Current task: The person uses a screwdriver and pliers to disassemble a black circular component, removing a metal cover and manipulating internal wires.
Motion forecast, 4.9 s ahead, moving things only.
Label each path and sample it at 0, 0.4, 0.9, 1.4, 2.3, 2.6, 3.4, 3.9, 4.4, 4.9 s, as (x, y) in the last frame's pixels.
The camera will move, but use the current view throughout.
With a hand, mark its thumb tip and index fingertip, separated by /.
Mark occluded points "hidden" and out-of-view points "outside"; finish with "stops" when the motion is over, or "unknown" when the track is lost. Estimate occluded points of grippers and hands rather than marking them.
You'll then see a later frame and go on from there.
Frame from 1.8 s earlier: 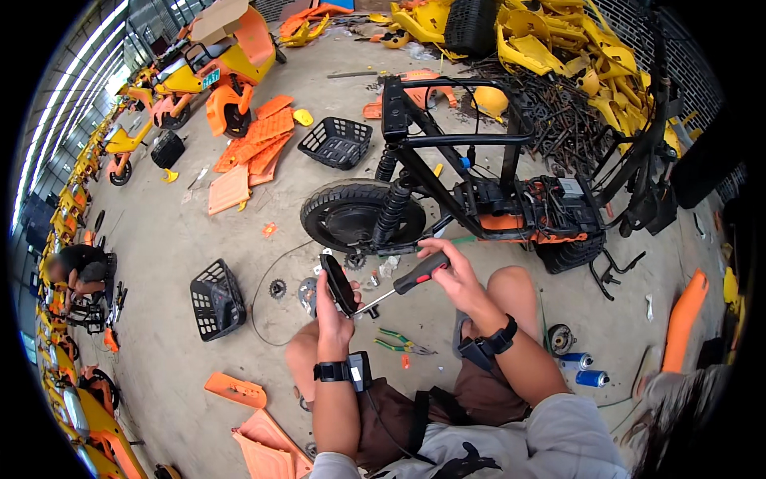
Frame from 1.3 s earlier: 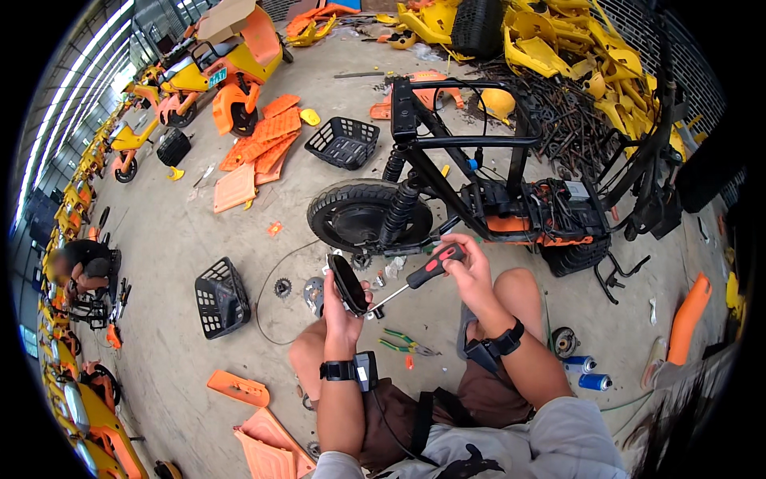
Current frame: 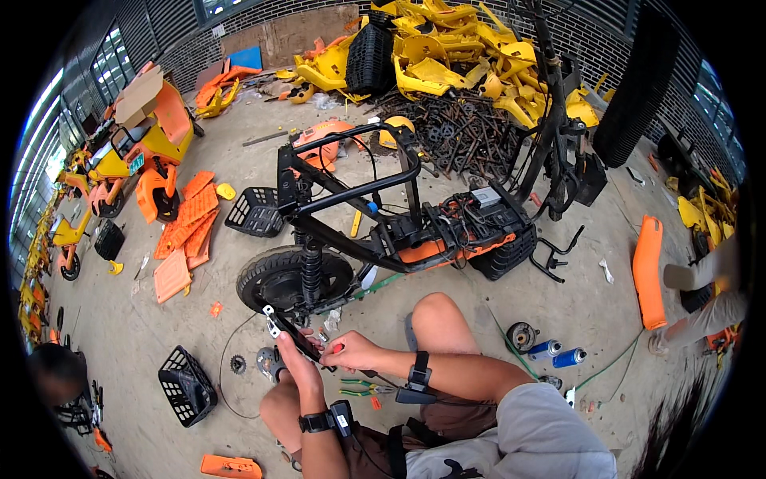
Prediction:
black oval component with metal tabs and cable: (293, 335) (293, 335) (293, 337) (295, 336) (295, 339) (296, 330) (306, 324) (294, 335) (275, 349) (256, 368)
screwdriver with black and red handle: (357, 363) (358, 364) (357, 366) (359, 364) (356, 366) (364, 361) (369, 364) (363, 368) (361, 363) (403, 402)
left hand: (281, 334)/(297, 333) (282, 334)/(295, 332) (279, 335)/(295, 332) (281, 335)/(299, 333) (283, 335)/(298, 335) (298, 325)/(309, 323) (309, 323)/(304, 315) (288, 331)/(297, 331) (256, 342)/(277, 339) (236, 366)/(270, 360)
right hand: (322, 362)/(323, 363) (323, 362)/(325, 364) (321, 363)/(324, 365) (323, 362)/(325, 364) (322, 363)/(325, 365) (335, 356)/(337, 356) (340, 355)/(339, 357) (330, 351)/(332, 359) (348, 326)/(349, 333) (396, 376)/(397, 378)

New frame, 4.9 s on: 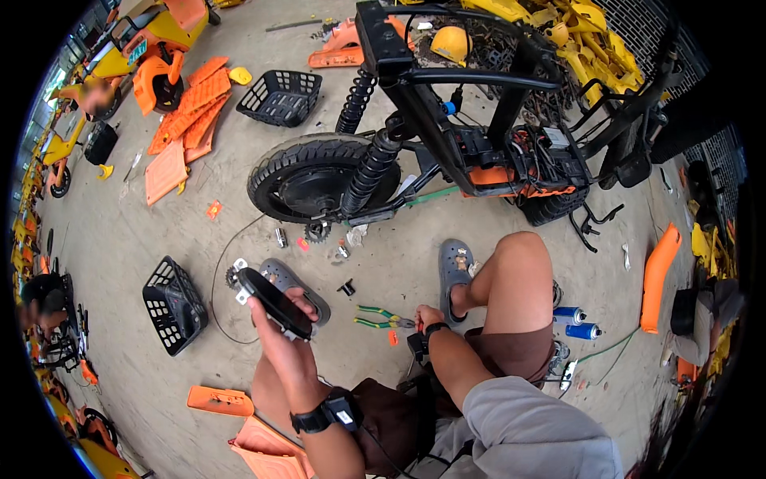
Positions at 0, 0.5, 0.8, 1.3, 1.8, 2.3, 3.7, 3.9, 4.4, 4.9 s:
black oval component with metal tabs and cable: (275, 303) (281, 296) (305, 273) (302, 255) (265, 210) (261, 198) (242, 229) (241, 228) (238, 229) (252, 221)
screwdriver with black and red handle: (418, 339) (414, 337) (405, 294) (388, 200) (372, 166) (398, 162) (342, 199) (345, 198) (340, 189) (347, 187)
left hand: (246, 300)/(295, 291) (246, 296)/(280, 271) (265, 270)/(307, 240) (261, 258)/(311, 220) (216, 203)/(251, 164) (210, 194)/(251, 158) (229, 227)/(231, 202) (234, 228)/(236, 207) (224, 219)/(230, 199) (262, 213)/(241, 190)
right hand: (415, 307)/(416, 311) (413, 306)/(414, 313) (410, 266)/(410, 272) (381, 154)/(381, 161) (356, 161)/(360, 141) (446, 137)/(434, 137) (386, 173)/(372, 189) (386, 176)/(376, 191) (375, 190)/(372, 171) (396, 183)/(388, 158)

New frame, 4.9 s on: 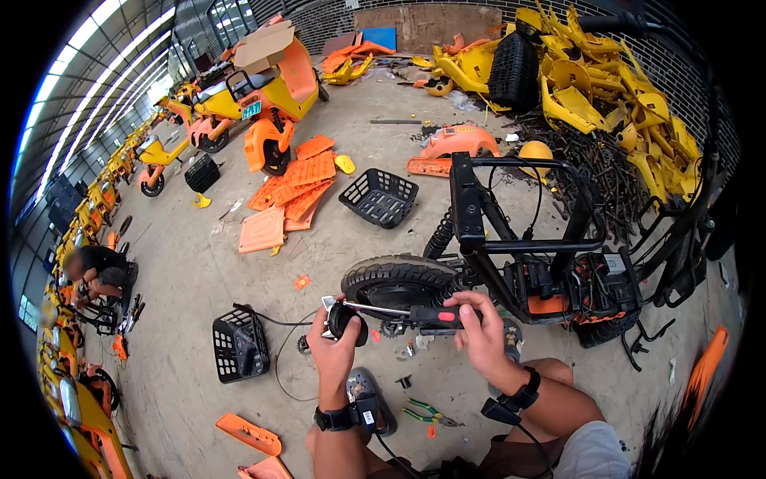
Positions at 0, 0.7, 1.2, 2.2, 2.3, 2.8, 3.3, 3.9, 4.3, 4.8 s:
black oval component with metal tabs and cable: (346, 322) (334, 321) (339, 322) (345, 327) (345, 327) (389, 335) (400, 335) stops
screwdriver with black and red handle: (423, 315) (418, 317) (423, 313) (437, 306) (441, 306) (445, 365) (450, 366) (446, 369) (445, 365) (451, 362)
left hand: (355, 319)/(342, 297) (351, 315)/(339, 303) (353, 317)/(341, 305) (358, 321)/(346, 306) (360, 322)/(349, 307) (400, 337)/(402, 318) (410, 341)/(415, 320) (404, 346)/(412, 325) stops
right hand: (458, 318)/(456, 297) (458, 315)/(452, 292) (465, 302)/(457, 288) (472, 294)/(474, 276) (478, 294)/(480, 274) (418, 328)/(410, 329) (418, 329)/(413, 334) stops

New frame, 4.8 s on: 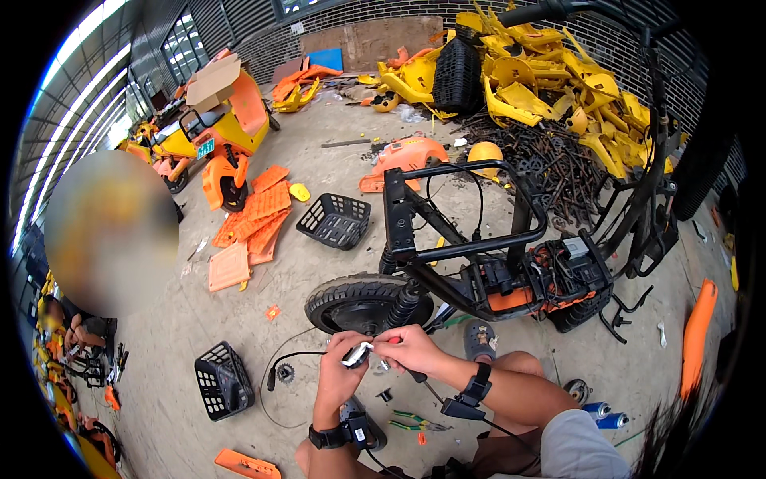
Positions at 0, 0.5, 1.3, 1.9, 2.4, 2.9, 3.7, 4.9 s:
black oval component with metal tabs and cable: (356, 354) (355, 354) (356, 354) (355, 353) (354, 353) (355, 351) (349, 352) (318, 366)
left hand: (367, 360)/(369, 340) (366, 359)/(367, 342) (368, 358)/(367, 341) (367, 358)/(366, 339) (365, 357)/(365, 340) (368, 353)/(365, 338) (364, 352)/(361, 338) (273, 336)/(311, 333)
right hand: (373, 347)/(372, 351) (371, 345)/(370, 350) (373, 346)/(372, 349) (373, 345)/(372, 349) (372, 345)/(371, 350) (373, 340)/(372, 348) (371, 345)/(367, 348) (412, 325)/(412, 318)

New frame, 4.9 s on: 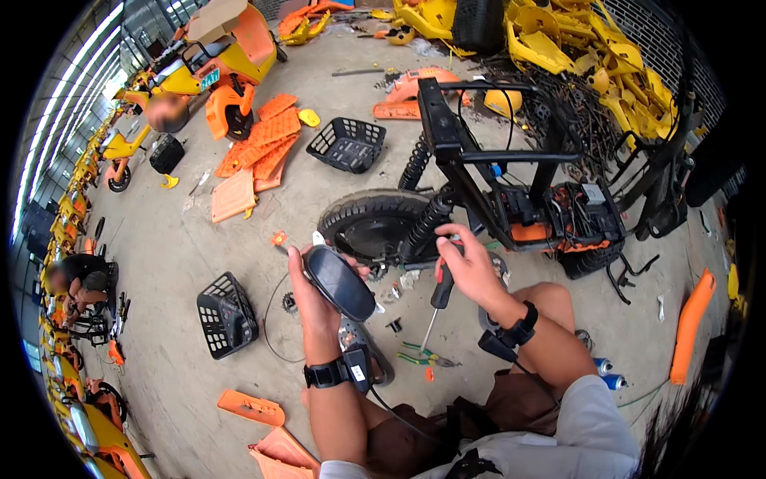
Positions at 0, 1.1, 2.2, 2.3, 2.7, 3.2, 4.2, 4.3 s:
screwdriver with black and red handle: (442, 291) (435, 259) (415, 272) (416, 270) (421, 265) (422, 263) (433, 258) (434, 258)
left hand: (289, 248)/(331, 245) (306, 242)/(334, 250) (314, 240)/(332, 250) (313, 242)/(329, 251) (319, 244)/(332, 252) (304, 239)/(317, 246) (318, 244)/(320, 245) (319, 245)/(321, 246)
right hand: (443, 239)/(441, 233) (461, 249)/(459, 241) (435, 283)/(439, 262) (437, 277)/(438, 260) (442, 261)/(445, 234) (434, 249)/(437, 225) (440, 254)/(447, 225) (441, 252)/(446, 226)

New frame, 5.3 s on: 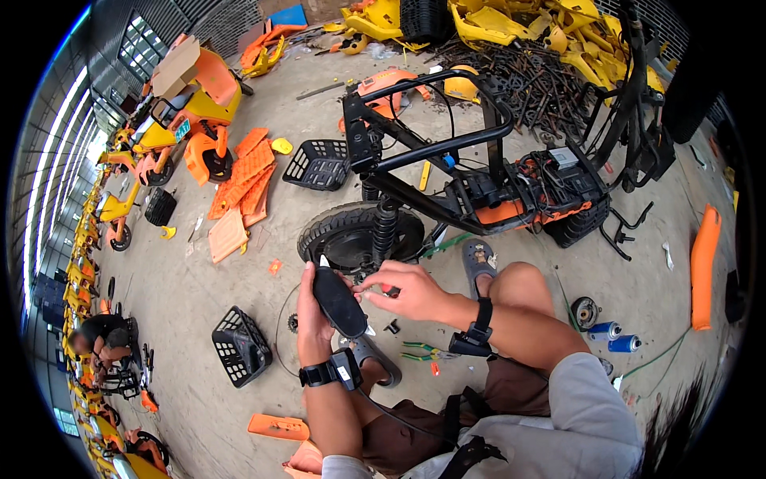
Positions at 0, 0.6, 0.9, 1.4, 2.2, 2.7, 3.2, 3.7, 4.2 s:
black oval component with metal tabs and cable: (339, 302) (344, 306) (347, 305) (352, 306) (364, 306) (366, 305) (365, 304) (359, 309) (373, 298)
screwdriver with black and red handle: (393, 291) (427, 290) (426, 284) (418, 289) (399, 298) (400, 293) (400, 296) (396, 298) (406, 290)
left hand: (306, 263)/(338, 273) (323, 263)/(334, 276) (328, 262)/(337, 275) (336, 265)/(345, 276) (353, 264)/(364, 276) (354, 262)/(365, 277) (353, 262)/(365, 274) (347, 267)/(358, 278) (356, 260)/(370, 269)
right hand: (372, 295)/(370, 285) (366, 306)/(368, 299) (370, 305)/(373, 300) (375, 305)/(378, 300) (384, 305)/(382, 299) (386, 302)/(385, 296) (386, 304)/(384, 298) (381, 310)/(379, 301) (388, 305)/(386, 297)

